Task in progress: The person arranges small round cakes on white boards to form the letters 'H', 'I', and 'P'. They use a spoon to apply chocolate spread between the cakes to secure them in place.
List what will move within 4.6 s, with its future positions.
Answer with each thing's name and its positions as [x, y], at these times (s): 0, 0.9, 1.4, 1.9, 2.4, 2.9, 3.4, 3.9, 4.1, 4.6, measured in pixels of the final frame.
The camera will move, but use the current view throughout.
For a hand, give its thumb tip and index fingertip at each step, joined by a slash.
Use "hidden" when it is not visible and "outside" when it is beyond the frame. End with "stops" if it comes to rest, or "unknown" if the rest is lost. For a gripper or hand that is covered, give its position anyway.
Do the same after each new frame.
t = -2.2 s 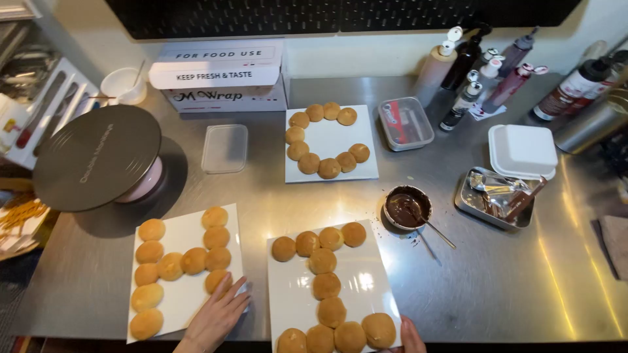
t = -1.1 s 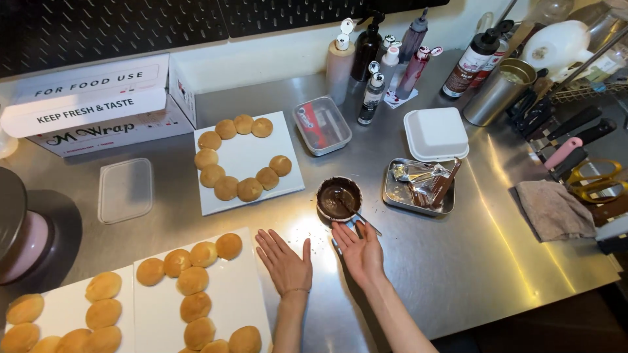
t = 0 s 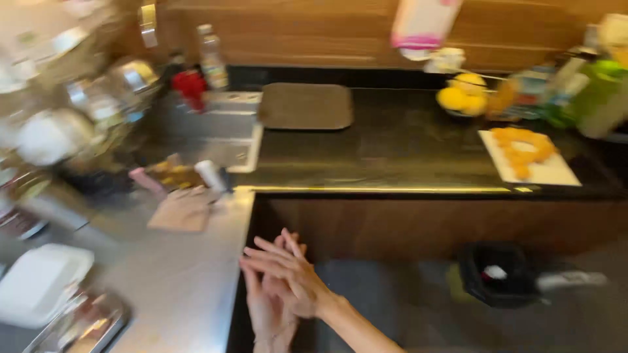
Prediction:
white board with cake letter P: [528, 156] [541, 144] [523, 164] [416, 272] outside outside stops
small round cake: [498, 134] [517, 122] [489, 137] [366, 288] outside outside outside outside outside outside
small round cake: hidden [499, 145] [474, 162] [352, 304] outside outside outside stops
small round cake: hidden [504, 156] [480, 173] [378, 312] outside outside outside stops
left hand: [242, 263]/[279, 235] [510, 164]/[492, 165] [483, 171]/[489, 179] outside/[404, 343] outside outside outside outside outside outside
right hand: [265, 280]/[241, 262] [560, 180]/[574, 182] [548, 192]/[540, 198] [418, 221]/[411, 228] outside outside outside outside outside [128, 332]/[120, 338]

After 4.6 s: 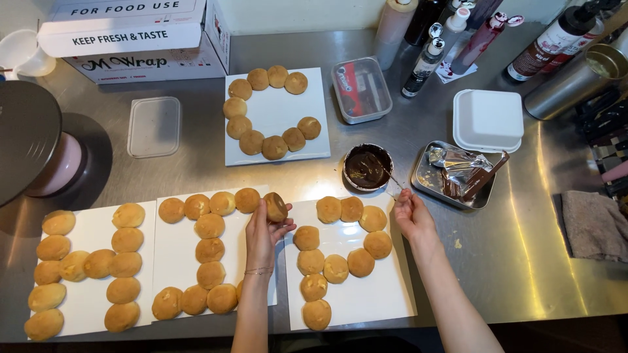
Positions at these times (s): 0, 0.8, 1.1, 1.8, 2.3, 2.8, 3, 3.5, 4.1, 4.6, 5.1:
white board with cake letter H: [93, 270] [93, 270] [93, 270] [93, 270] [93, 270] [88, 272] [88, 273] [80, 273] stops
small round cake: [276, 207] [306, 213] [306, 211] [296, 217] stops
small round cake: [124, 290] [124, 290] [124, 290] [124, 290] [124, 290] [113, 293] [112, 292] [95, 301] stops
left hand: [262, 200]/[277, 202] [321, 214]/[304, 204] [319, 212]/[302, 203] [28, 337]/[28, 322] outside [49, 345]/[5, 325] [49, 340]/outside [42, 347]/outside outside [134, 330]/[99, 305] [116, 344]/[80, 321]
right hand: [413, 194]/[408, 191] [413, 184]/[428, 177] [415, 192]/[430, 188] [225, 319]/[239, 300] [204, 343]/[210, 328] [124, 329]/[122, 302] [131, 327]/[124, 302] [126, 339]/[117, 310] outside/[187, 343] [198, 315]/[188, 287] [197, 320]/[193, 289]

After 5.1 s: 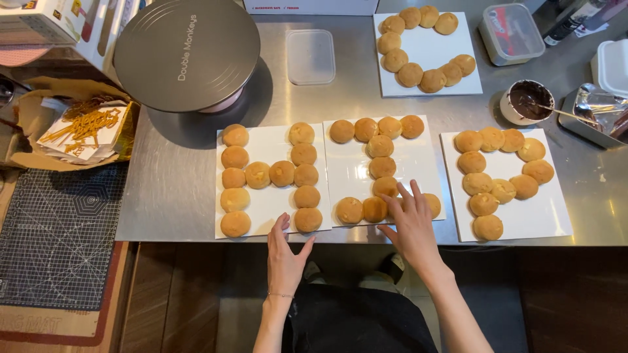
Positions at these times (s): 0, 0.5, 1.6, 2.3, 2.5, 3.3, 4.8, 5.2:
small round cake: [308, 220] [308, 219] [440, 218] [419, 221] [380, 203] [322, 189] [302, 195] [302, 192]
small round cake: [307, 197] [307, 197] [307, 197] [307, 197] [306, 197] [301, 212] stops
left hand: [313, 241]/[285, 217] [319, 229]/[296, 206] [381, 216]/[365, 201] [386, 233]/[371, 192] [324, 208]/[289, 188] [292, 223]/[306, 213] [305, 234]/[288, 205] [308, 230]/[289, 201]
right hand: [380, 227]/[383, 197] [382, 228]/[373, 194] [425, 228]/[451, 208] [402, 234]/[428, 208] [366, 218]/[390, 191] [322, 206]/[328, 177] [300, 206]/[311, 184] [313, 196]/[313, 173]

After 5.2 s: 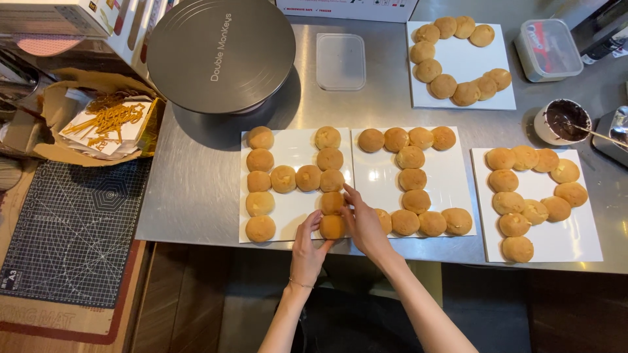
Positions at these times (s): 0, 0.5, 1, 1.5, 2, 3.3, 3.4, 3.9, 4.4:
long metal spoon: [601, 135] [601, 135] [601, 135] [601, 135] [601, 135] [601, 135] [601, 135] [601, 135] [599, 120]
left hand: [334, 241]/[317, 210] [326, 239]/[316, 219] [328, 246]/[322, 218] [328, 223]/[315, 205] [268, 246]/[239, 220] [251, 249]/[225, 218] [251, 239]/[228, 210] [477, 190]/[475, 160] [525, 161]/[500, 143]
right hand: [343, 208]/[344, 184] [339, 248]/[344, 223] [340, 237]/[346, 210] [348, 219]/[345, 188] [341, 253]/[334, 245] [345, 267]/[337, 268] [370, 270]/[360, 274] outside outside/[611, 119]

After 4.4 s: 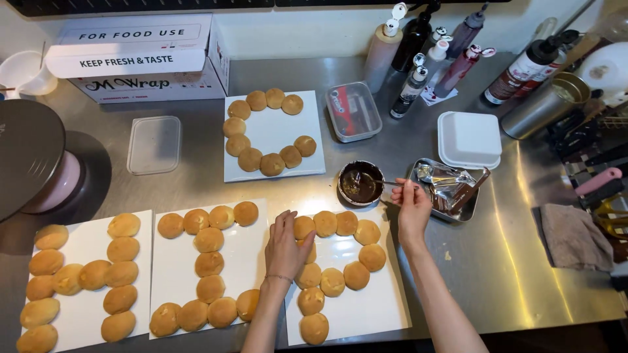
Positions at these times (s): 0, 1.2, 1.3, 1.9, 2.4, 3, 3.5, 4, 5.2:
long metal spoon: [387, 182] [385, 194] [385, 190] [310, 241] [315, 239] [339, 227] [383, 209] [403, 191] [393, 180]
small round cake: [303, 227] [277, 211] [274, 211] [267, 216] [270, 217] [266, 217] [301, 225] stops
small round cake: [309, 252] [309, 252] [309, 252] [309, 252] [309, 252] [309, 252] [309, 252] [309, 252] [267, 241]
left hand: [314, 234]/[296, 215] [264, 203]/[281, 207] [260, 204]/[279, 208] [264, 209]/[265, 208] [269, 211]/[269, 208] [275, 214]/[262, 210] [315, 232]/[296, 218] [303, 226]/[296, 223] [249, 239]/[270, 240]
right hand: [409, 181]/[398, 180] [401, 212]/[398, 208] [399, 210]/[398, 205] [319, 259]/[314, 256] [329, 253]/[322, 251] [378, 224]/[363, 228] [417, 220]/[405, 220] [451, 199]/[431, 198] [410, 204]/[407, 199]

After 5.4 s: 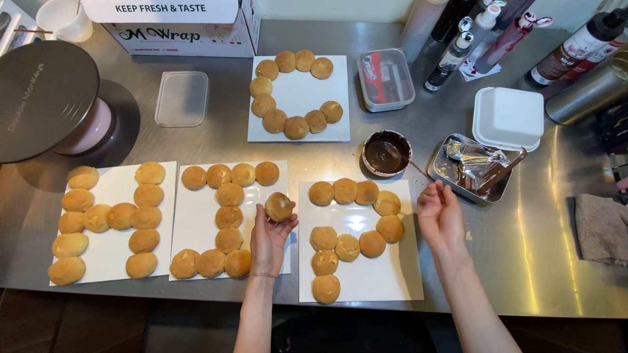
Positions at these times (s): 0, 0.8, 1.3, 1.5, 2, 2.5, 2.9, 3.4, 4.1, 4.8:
long metal spoon: [418, 169] [330, 233] [348, 223] [375, 211] [402, 199] [422, 158] [411, 164] [413, 164] [350, 244] [327, 263]
small round cake: [279, 206] [293, 208] [301, 206] [308, 210] [320, 216] stops
small round cake: [324, 238] [324, 238] [324, 238] [324, 238] [324, 238] [324, 238] [324, 238] [320, 233] [278, 225] [283, 228]
left hand: [259, 203]/[282, 203] [291, 207]/[287, 202] [307, 210]/[291, 201] [320, 217]/[298, 202] [330, 225]/[312, 209] [332, 212]/[309, 210] [337, 249]/[311, 220] [333, 236]/[313, 224] [255, 226]/[284, 224] [271, 233]/[281, 227]
right hand: [446, 184]/[438, 182] [348, 252]/[339, 246] [380, 233]/[366, 235] [422, 219]/[404, 218] [449, 213]/[431, 210] [446, 164]/[433, 163] [435, 164]/[421, 166] [444, 185]/[436, 179] [393, 262]/[376, 258] [344, 287]/[337, 279]

